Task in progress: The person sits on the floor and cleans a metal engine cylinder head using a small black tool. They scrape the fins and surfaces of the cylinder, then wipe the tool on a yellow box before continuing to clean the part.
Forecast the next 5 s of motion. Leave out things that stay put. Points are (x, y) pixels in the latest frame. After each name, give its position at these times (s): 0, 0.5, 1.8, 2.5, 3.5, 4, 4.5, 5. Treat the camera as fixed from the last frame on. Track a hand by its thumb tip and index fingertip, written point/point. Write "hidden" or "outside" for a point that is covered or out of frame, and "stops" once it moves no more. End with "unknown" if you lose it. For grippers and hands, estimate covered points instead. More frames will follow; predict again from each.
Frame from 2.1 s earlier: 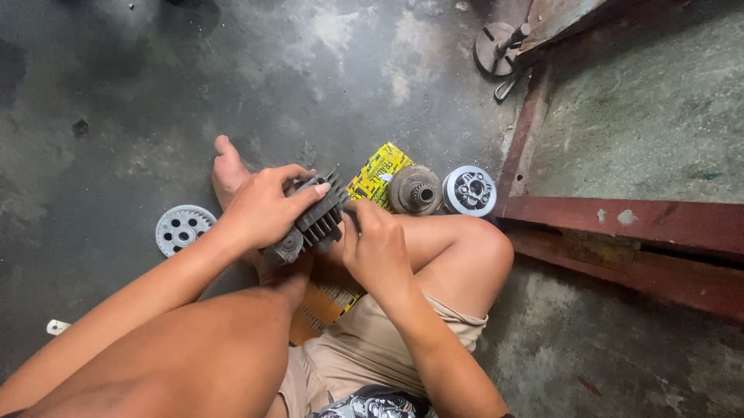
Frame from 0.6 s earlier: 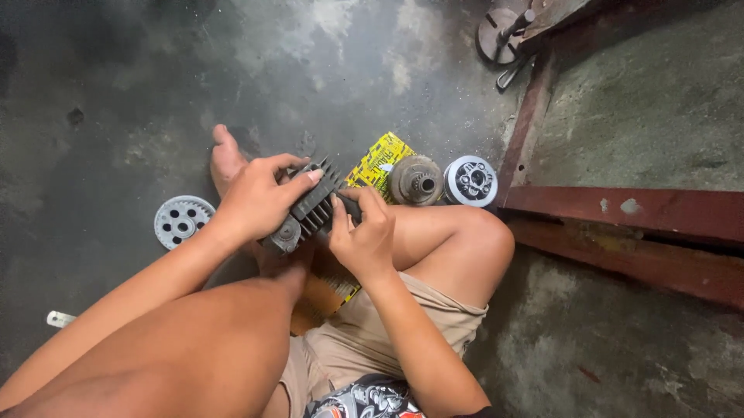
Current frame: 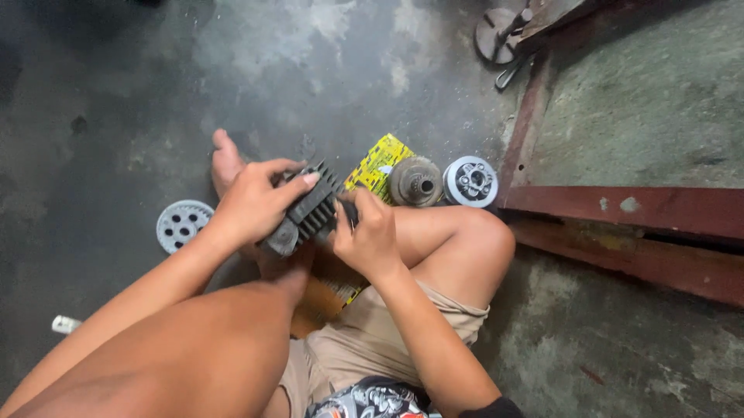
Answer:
right hand: (338, 204)/(340, 202) (341, 209)/(341, 206) (337, 208)/(337, 206) (331, 202)/(331, 200) (330, 206)/(329, 205) (331, 205)/(330, 204) (332, 202)/(331, 204) (350, 217)/(332, 217)

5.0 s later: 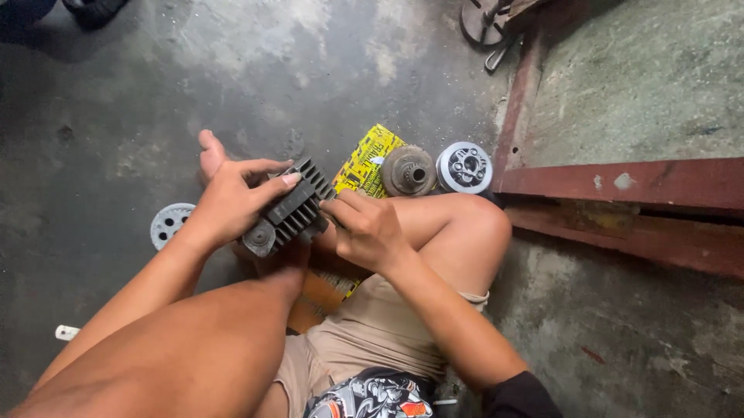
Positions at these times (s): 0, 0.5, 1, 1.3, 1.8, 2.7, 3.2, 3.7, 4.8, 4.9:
small black scraping tool: (331, 216) (364, 215) (351, 221) (352, 216) (358, 195) (338, 198) (335, 208) (345, 222) (336, 207) (340, 211)
left hand: (292, 185)/(292, 169) (288, 185)/(288, 170) (289, 185)/(290, 170) (294, 181)/(292, 167) (307, 192)/(321, 173) (311, 197)/(302, 199) (310, 195)/(302, 202) (300, 177)/(312, 179) (309, 183)/(320, 169) (303, 179)/(316, 169)
right hand: (339, 209)/(321, 210) (347, 217)/(344, 213) (330, 218)/(327, 216) (332, 214)/(328, 213) (338, 189)/(333, 191) (320, 200)/(322, 195) (321, 207)/(320, 199) (337, 221)/(334, 214) (327, 202)/(324, 195) (332, 205)/(329, 199)

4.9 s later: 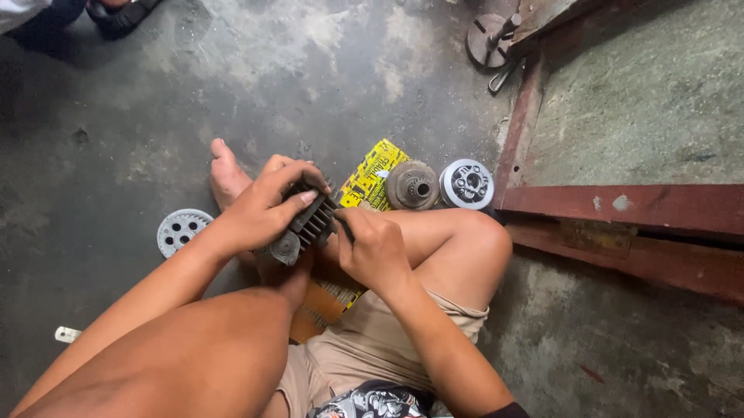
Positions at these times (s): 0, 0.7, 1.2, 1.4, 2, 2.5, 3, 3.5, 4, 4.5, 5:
finned metal engine cylinder: (302, 218) (301, 219) (299, 220) (298, 216) (295, 216) (296, 216) (295, 215) (294, 222) (290, 209) (292, 212) (298, 219)
small black scraping tool: (345, 228) (342, 220) (333, 214) (336, 216) (330, 213) (332, 215) (340, 220) (366, 233) (366, 239) stops
left hand: (312, 196)/(324, 187) (314, 198)/(325, 187) (310, 196)/(320, 185) (308, 196)/(317, 185) (306, 195)/(315, 184) (304, 194)/(315, 186) (296, 194)/(307, 185) (298, 200)/(310, 194) (290, 190)/(293, 165) (284, 193)/(307, 166) (293, 196)/(313, 174)
right hand: (337, 222)/(335, 215) (330, 213)/(331, 209) (321, 204)/(323, 201) (325, 207)/(327, 205) (318, 207)/(321, 206) (322, 209)/(325, 208) (358, 228)/(351, 224) (354, 228)/(347, 224) (350, 234)/(345, 227) (346, 233)/(342, 231) (347, 237)/(350, 231)

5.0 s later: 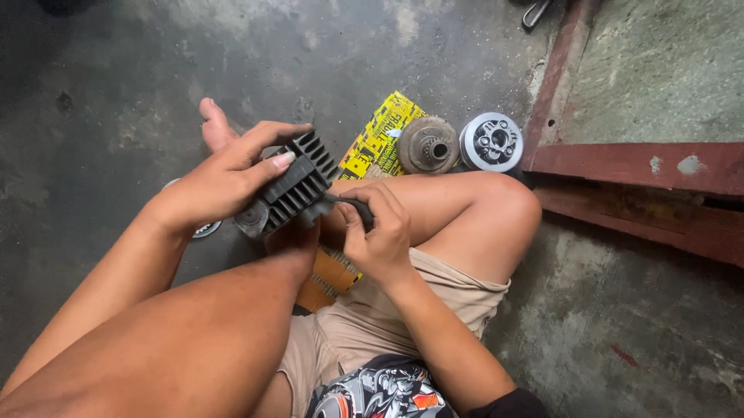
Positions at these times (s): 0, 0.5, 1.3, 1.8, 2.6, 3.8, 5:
small black scraping tool: (358, 209) (341, 188) (338, 179) (333, 179) (328, 172) (330, 175) (360, 189)
left hand: (278, 161)/(302, 135) (295, 150)/(305, 123) (293, 146)/(298, 119) (297, 153)/(301, 125) (287, 145)/(292, 123) (285, 145)/(292, 124) (284, 148)/(291, 130)
right hand: (343, 207)/(346, 200) (330, 177)/(331, 181) (326, 172)/(329, 173) (317, 165)/(322, 170) (309, 160)/(316, 164) (314, 167)/(322, 172) (352, 184)/(356, 187)

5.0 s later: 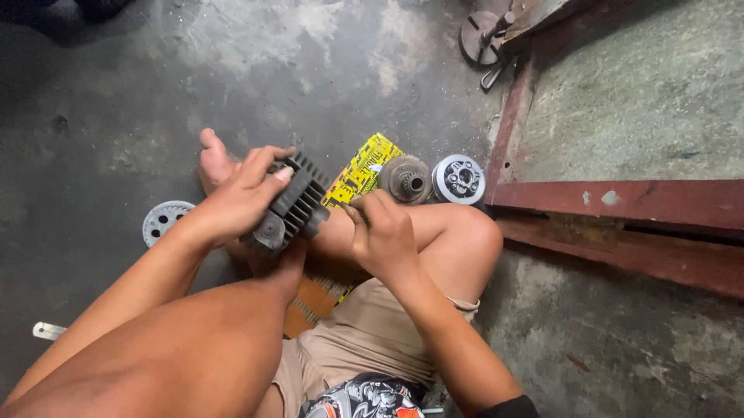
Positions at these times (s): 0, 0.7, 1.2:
small black scraping tool: (355, 212) (346, 212) (340, 219)
right hand: (348, 208)/(351, 211) (345, 204)/(334, 205) (327, 213)/(323, 206)

